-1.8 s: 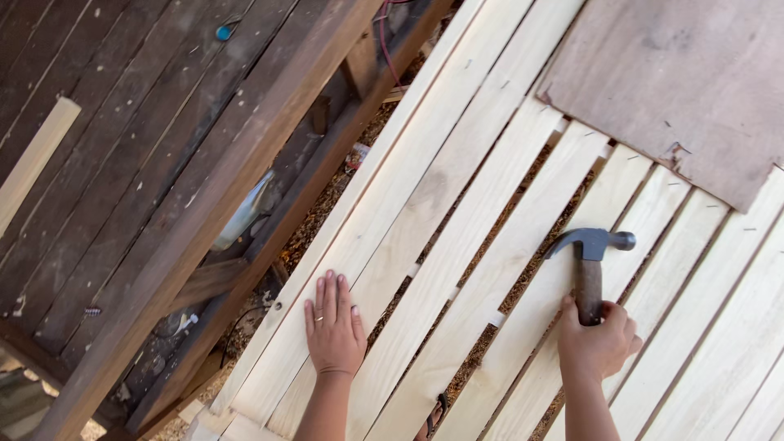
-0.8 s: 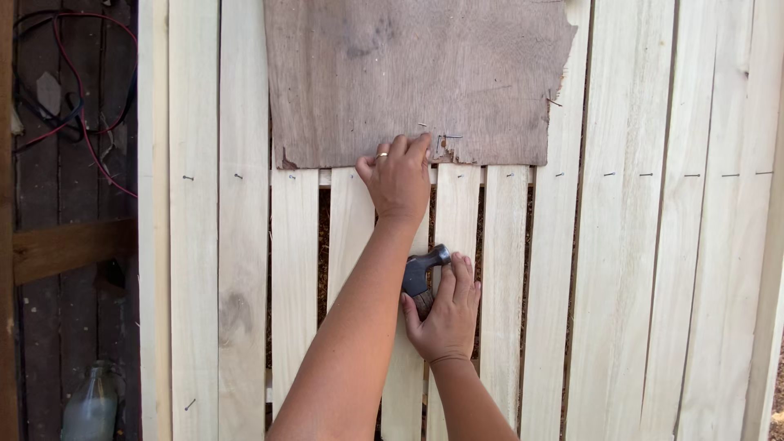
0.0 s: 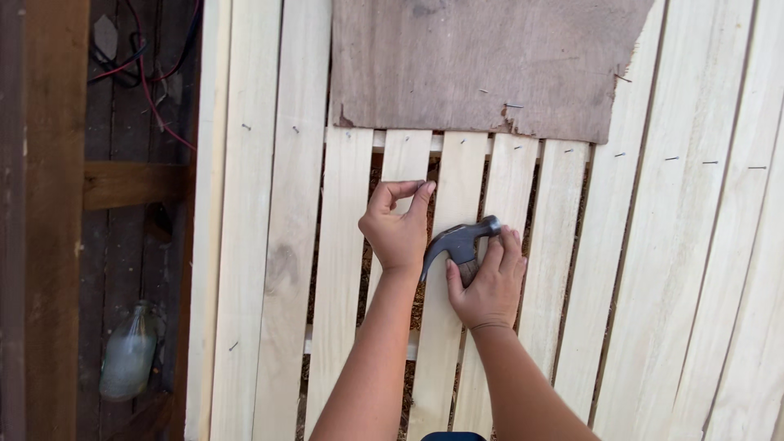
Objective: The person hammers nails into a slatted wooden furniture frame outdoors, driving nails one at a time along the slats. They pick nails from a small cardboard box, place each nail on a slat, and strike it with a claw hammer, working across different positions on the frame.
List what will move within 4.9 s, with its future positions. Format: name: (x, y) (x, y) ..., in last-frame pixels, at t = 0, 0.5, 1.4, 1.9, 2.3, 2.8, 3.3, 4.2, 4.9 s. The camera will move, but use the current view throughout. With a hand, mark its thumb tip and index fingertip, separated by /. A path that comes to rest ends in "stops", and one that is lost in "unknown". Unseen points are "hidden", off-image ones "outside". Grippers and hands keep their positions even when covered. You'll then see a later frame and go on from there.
claw hammer with wooden handle: (469, 276) (511, 238) (532, 216) (526, 211) (534, 203) (395, 309) (384, 304) (412, 305) (399, 302)
small steel nail: (430, 185) (275, 354) (269, 358) (286, 343) (284, 340) (278, 346) (278, 349) hidden hidden
left hand: (428, 184)/(417, 188) (307, 324)/(303, 323) (325, 291)/(321, 296) (329, 282)/(329, 285) (334, 272)/(311, 255) (335, 269)/(305, 252) (341, 261)/(306, 245) (346, 302)/(326, 276) (346, 300)/(325, 273)
right hand: (453, 263)/(494, 235) (489, 216)/(525, 197) (511, 195)/(542, 178) (506, 195)/(541, 172) (522, 232)/(552, 226) (394, 337)/(409, 324) (383, 332)/(401, 319) (408, 343)/(424, 329) (399, 326)/(414, 316)

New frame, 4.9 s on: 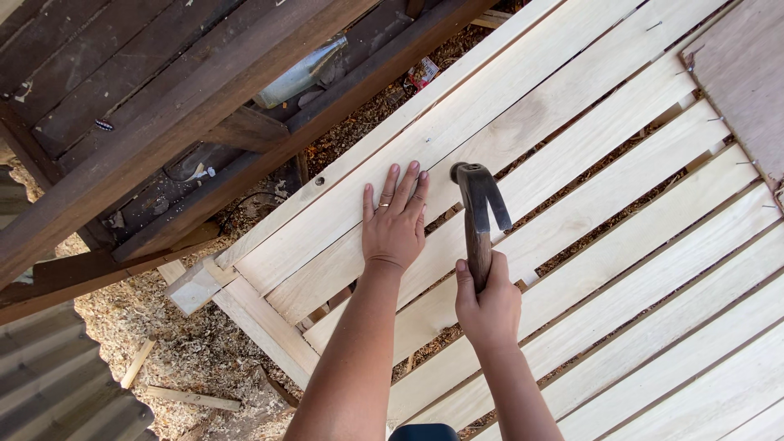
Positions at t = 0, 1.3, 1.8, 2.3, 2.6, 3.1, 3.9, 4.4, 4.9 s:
claw hammer with wooden handle: (478, 245) (577, 258) (607, 258) (555, 258) (535, 262) (529, 259) (606, 258) (588, 280) (573, 284)
small steel nail: outside outside outside outside outside (771, 176) (507, 216) (438, 231) (471, 215)
left hand: (420, 208)/(426, 173) (408, 214)/(412, 180) (470, 207)/(498, 184) (633, 188)/(652, 181) (643, 185)/(661, 179) (652, 172)/(655, 169) (454, 219)/(457, 213) (422, 234)/(421, 230) (449, 214)/(446, 214)
right hand: (461, 262)/(476, 265) (554, 275)/(582, 283) (589, 263)/(624, 275) (538, 262)/(574, 271) (519, 263)/(551, 273) (513, 261)/(546, 272) (585, 263)/(616, 273) (565, 282)/(592, 296) (551, 286)/(577, 300)

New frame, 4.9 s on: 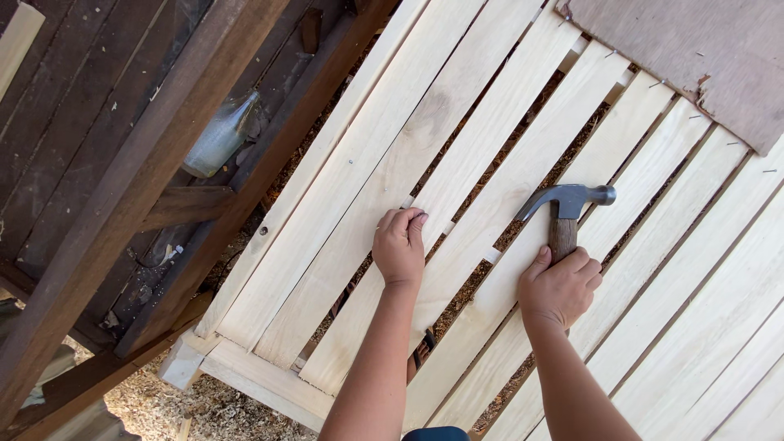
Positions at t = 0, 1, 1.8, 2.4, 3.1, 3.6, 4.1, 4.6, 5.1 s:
claw hammer with wooden handle: (564, 241) (561, 245) (566, 243) (564, 244) (560, 246) (522, 271) (473, 265) (496, 253) (498, 256)
left hand: (421, 213)/(418, 214) (426, 220)/(421, 219) (428, 224)/(423, 228) (425, 217)/(421, 216) (424, 216)/(418, 222) (430, 213)/(424, 220) (431, 210)/(428, 218) (439, 212)/(430, 214) (433, 252)/(379, 208)
right hand: (543, 250)/(573, 255) (540, 253)/(571, 257) (545, 253)/(579, 255) (543, 254)/(576, 257) (538, 254)/(571, 258) (523, 283)/(508, 282) (460, 283)/(476, 282) (479, 267)/(489, 280) (479, 269)/(491, 271)

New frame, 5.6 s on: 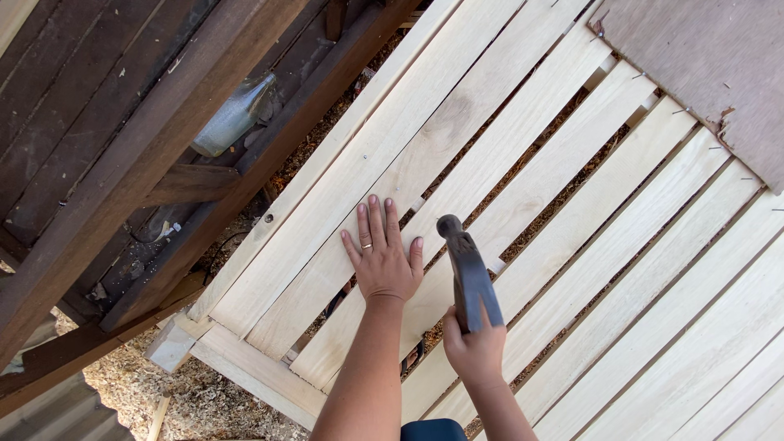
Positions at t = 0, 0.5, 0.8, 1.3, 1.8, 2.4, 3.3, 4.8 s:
claw hammer with wooden handle: (469, 294) (466, 279) (474, 283) (517, 273) (624, 231) (600, 234) (627, 242) (627, 242)
left hand: (416, 237)/(386, 200) (420, 236)/(390, 198) (421, 235)/(391, 197) (415, 238)/(385, 200) (387, 230)/(366, 197) (490, 238)/(501, 199) (468, 221)/(470, 178) outside
right hand: (450, 305)/(461, 292) (456, 303)/(466, 298) (460, 308)/(464, 308) (493, 287)/(509, 300) (586, 244)/(620, 247) (537, 246)/(570, 244) (486, 378)/(530, 382) outside

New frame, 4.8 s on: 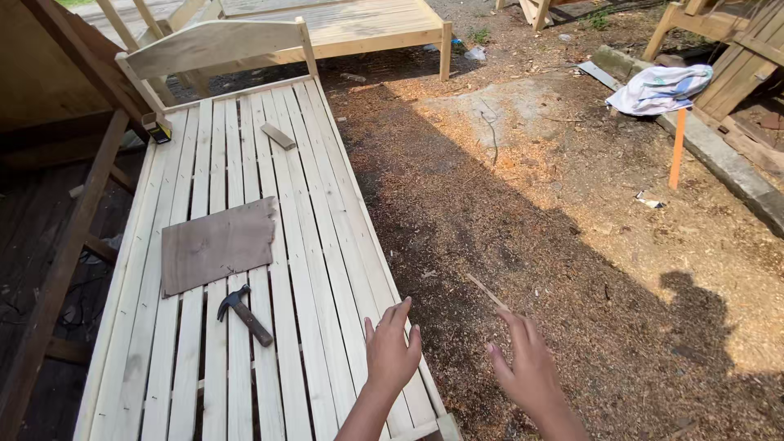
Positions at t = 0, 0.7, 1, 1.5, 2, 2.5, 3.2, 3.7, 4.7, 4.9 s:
small cardboard box of nails: (157, 127) (157, 127) (157, 127) (157, 127) (157, 127) (157, 127) (157, 127) (185, 122) (283, 165) (292, 169)
left hand: (414, 330)/(407, 300) (415, 233)/(400, 216) (410, 208)/(394, 194) (329, 193)/(297, 184) (287, 202)/(264, 200) (250, 204)/(230, 209) (263, 210)/(241, 214) (260, 205)/(239, 210) (288, 205)/(286, 193) (301, 221)/(294, 205)
right hand: (492, 347)/(502, 315) (507, 245)/(507, 209) (476, 194)/(475, 165) (384, 145)/(377, 127) (317, 142)/(305, 131) (262, 160)/(246, 150) (190, 172)/(168, 157) (228, 144)/(215, 143) (318, 176)/(309, 183) (318, 175)/(314, 184)

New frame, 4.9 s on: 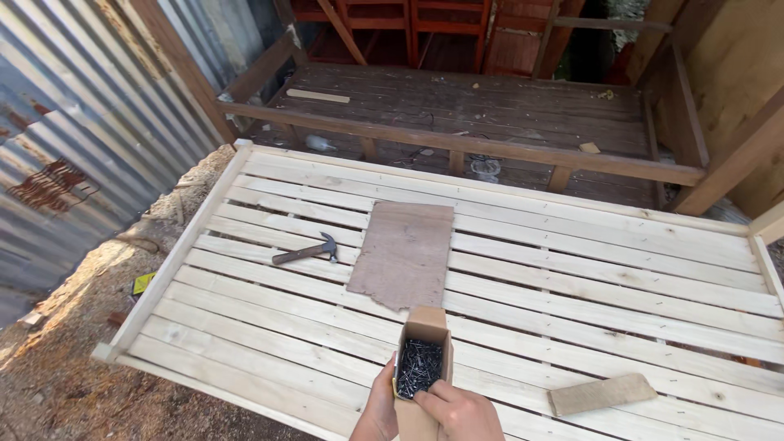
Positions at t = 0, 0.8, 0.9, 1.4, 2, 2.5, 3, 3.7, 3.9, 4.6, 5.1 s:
small cardboard box of nails: (423, 365) (126, 438) outside outside outside (2, 222) (147, 182) (250, 199) (262, 204) (285, 230) (305, 249)
left hand: (395, 354)/(430, 358) (143, 435)/(177, 407) (109, 437)/(146, 409) outside outside/(18, 309) (59, 257)/(68, 220) (171, 214)/(189, 180) (248, 230)/(289, 225) (266, 229)/(294, 225) (303, 251)/(314, 261) (354, 255)/(361, 261)
right hand: (438, 416)/(419, 396) outside outside outside outside (51, 255)/(45, 225) (171, 202)/(193, 187) (262, 234)/(285, 233) (263, 228)/(287, 228) (285, 240)/(304, 287) (304, 274)/(321, 296)

